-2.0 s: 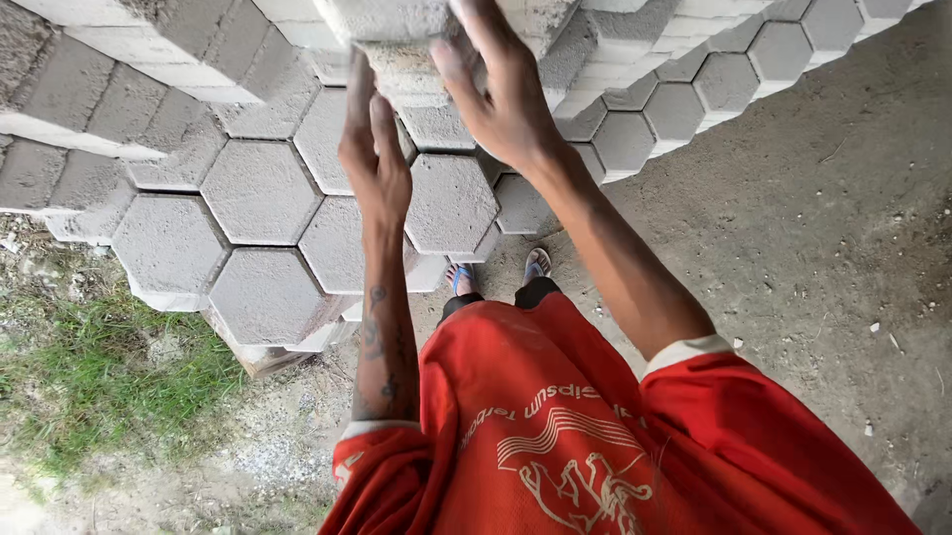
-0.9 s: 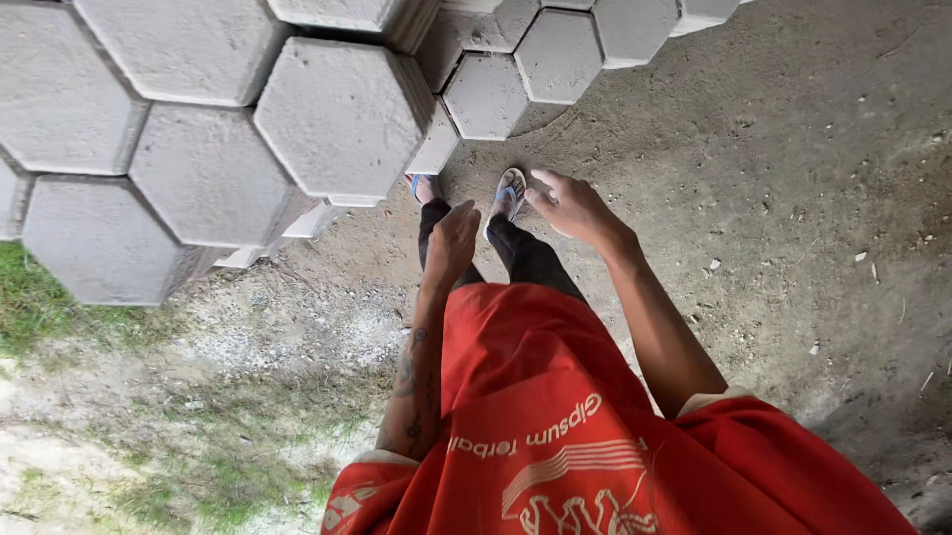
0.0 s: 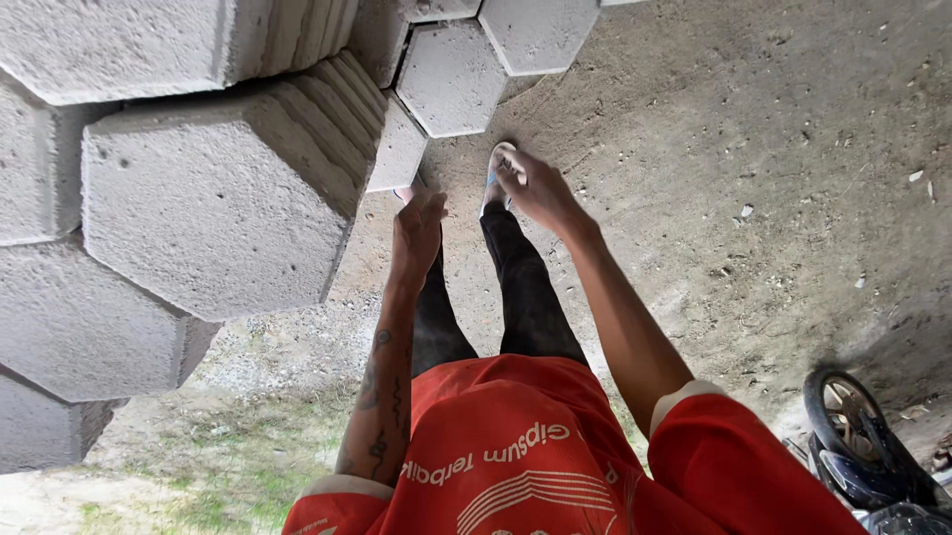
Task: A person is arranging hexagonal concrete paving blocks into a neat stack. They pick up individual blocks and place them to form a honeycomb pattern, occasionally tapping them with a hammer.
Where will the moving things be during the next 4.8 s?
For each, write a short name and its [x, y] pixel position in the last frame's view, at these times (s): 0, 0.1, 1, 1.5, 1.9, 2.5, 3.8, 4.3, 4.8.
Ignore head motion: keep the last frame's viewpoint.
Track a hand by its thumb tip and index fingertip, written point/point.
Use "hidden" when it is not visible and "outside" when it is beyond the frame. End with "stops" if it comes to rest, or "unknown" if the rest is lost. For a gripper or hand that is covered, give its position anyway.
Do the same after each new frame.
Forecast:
hexagonal concrete paving block: [208, 213] [208, 213] [208, 213] [208, 213] [215, 228] [209, 219] [260, 298] [307, 264] [299, 269]
left hand: [440, 196]/[440, 185] [441, 201]/[442, 189] [403, 321]/[414, 308] [191, 488]/[210, 414] outside [114, 353]/[134, 275] outside/[14, 387] [192, 272]/[191, 202] [154, 300]/[173, 224]
right hand: [496, 169]/[499, 148] [501, 186]/[504, 164] [550, 369]/[556, 314] [298, 413]/[346, 317] [234, 297]/[274, 233] [238, 256]/[305, 179] [316, 341]/[327, 326] [284, 367]/[355, 319] [296, 337]/[348, 309]

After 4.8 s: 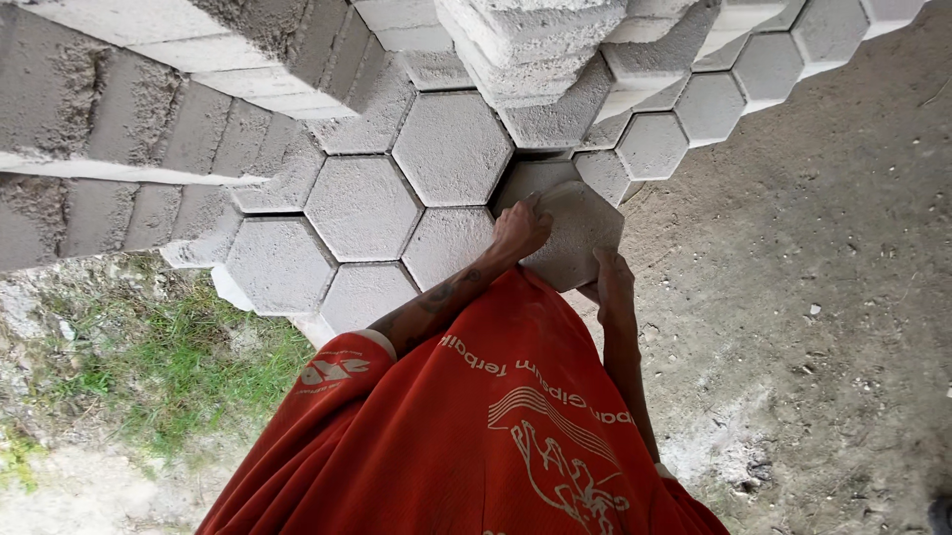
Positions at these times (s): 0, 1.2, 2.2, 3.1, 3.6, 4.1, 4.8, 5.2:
hexagonal concrete paving block: [573, 235] [454, 190] [450, 153] [453, 158] [451, 155] [450, 156] [445, 150] [435, 140]
left hand: [552, 216]/[543, 197] [390, 195]/[385, 181] [409, 173]/[413, 189] [416, 185]/[409, 183] [416, 188]/[408, 183] [415, 189]/[411, 188] [401, 144]/[377, 131] [388, 146]/[369, 128]
right hand: [596, 247]/[602, 252] [487, 188]/[516, 170] [478, 191]/[484, 197] [485, 199]/[492, 210] [479, 197]/[492, 211] [466, 188]/[482, 208] [488, 176]/[512, 163] [475, 168]/[502, 147]

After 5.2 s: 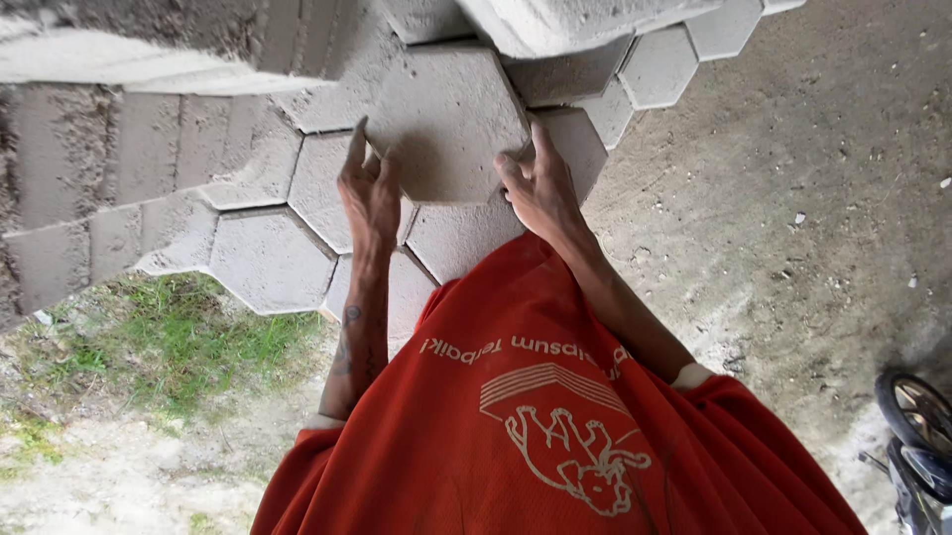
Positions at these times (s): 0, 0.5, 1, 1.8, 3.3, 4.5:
hexagonal concrete paving block: [445, 125] [429, 96] [431, 93] [434, 113] [406, 76] [404, 72]
left hand: [393, 146]/[362, 117] [384, 137]/[395, 138] [383, 140]/[385, 132] [385, 119]/[359, 89] [378, 156]/[366, 123] [382, 174]/[336, 145]
right hand: [496, 156]/[522, 121] [493, 135]/[506, 119] [493, 136]/[502, 117] [491, 124]/[520, 90] [467, 155]/[513, 108] [347, 103]/[375, 13]

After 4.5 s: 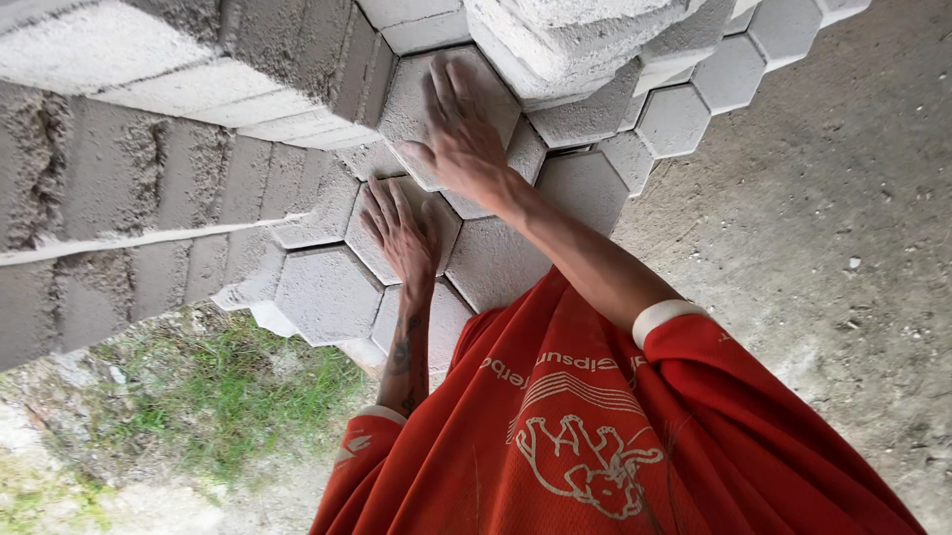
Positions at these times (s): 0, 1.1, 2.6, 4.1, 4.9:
hexagonal concrete paving block: [446, 116] [474, 153] stops
left hand: [427, 204]/[390, 180] [429, 204]/[389, 192] [478, 265]/[456, 243] [582, 295]/[575, 284] [574, 294]/[578, 295]
right hand: [401, 142]/[426, 72] [537, 219]/[551, 199] [583, 386]/[592, 346] [595, 194]/[610, 148] [604, 179]/[598, 156]

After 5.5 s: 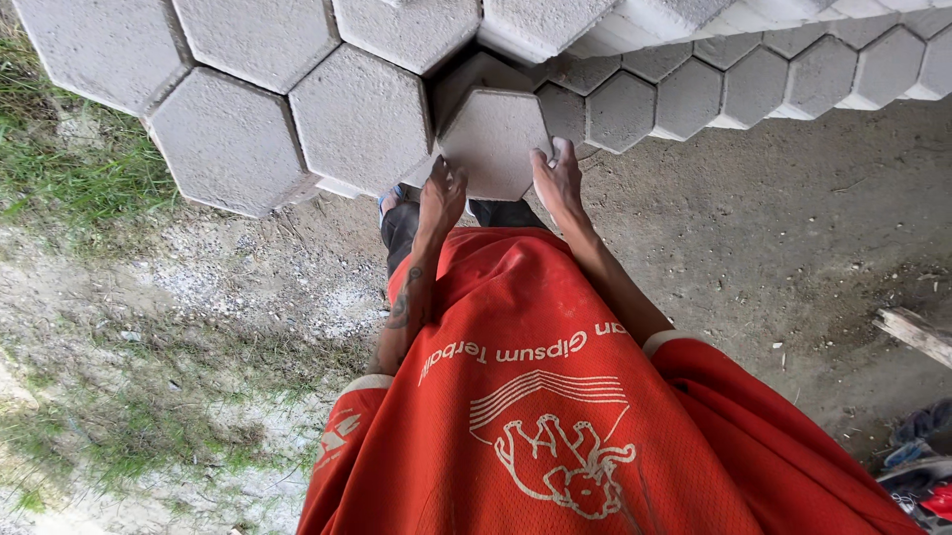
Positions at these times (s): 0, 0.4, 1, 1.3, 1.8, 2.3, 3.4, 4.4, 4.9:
pair of hexagonal concrete paving blocks: [495, 144] [505, 148] [503, 155] [505, 155] [514, 202] [429, 248] outside outside outside
left hand: [464, 169]/[445, 157] [500, 189]/[496, 204] [476, 187]/[454, 171] [474, 178]/[458, 169] [471, 199]/[455, 175] [359, 235]/[359, 191] outside outside [315, 25]/outside
right hand: [537, 152]/[551, 142] [534, 131]/[553, 109] [531, 134]/[545, 111] [526, 135]/[542, 110] [551, 203]/[587, 176] [467, 266]/[524, 232] [387, 16]/outside outside [334, 33]/outside

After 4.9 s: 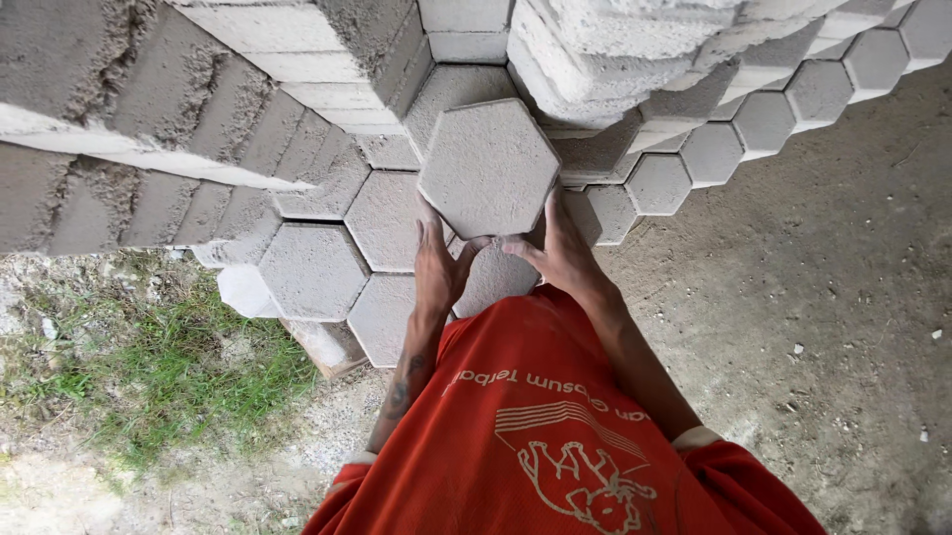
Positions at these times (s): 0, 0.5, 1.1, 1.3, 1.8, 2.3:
pair of hexagonal concrete paving blocks: [488, 168] [471, 132] [461, 107] stops
left hand: [491, 239]/[419, 196] [465, 212]/[407, 166] [453, 185]/[402, 143] [460, 179]/[406, 136] [555, 135]/[516, 70] [571, 121]/[524, 54]
right hand: [505, 240]/[552, 185] [494, 198]/[540, 142] [478, 179]/[529, 126] [515, 168]/[536, 138] [573, 137]/[635, 97] [630, 103]/[685, 71]

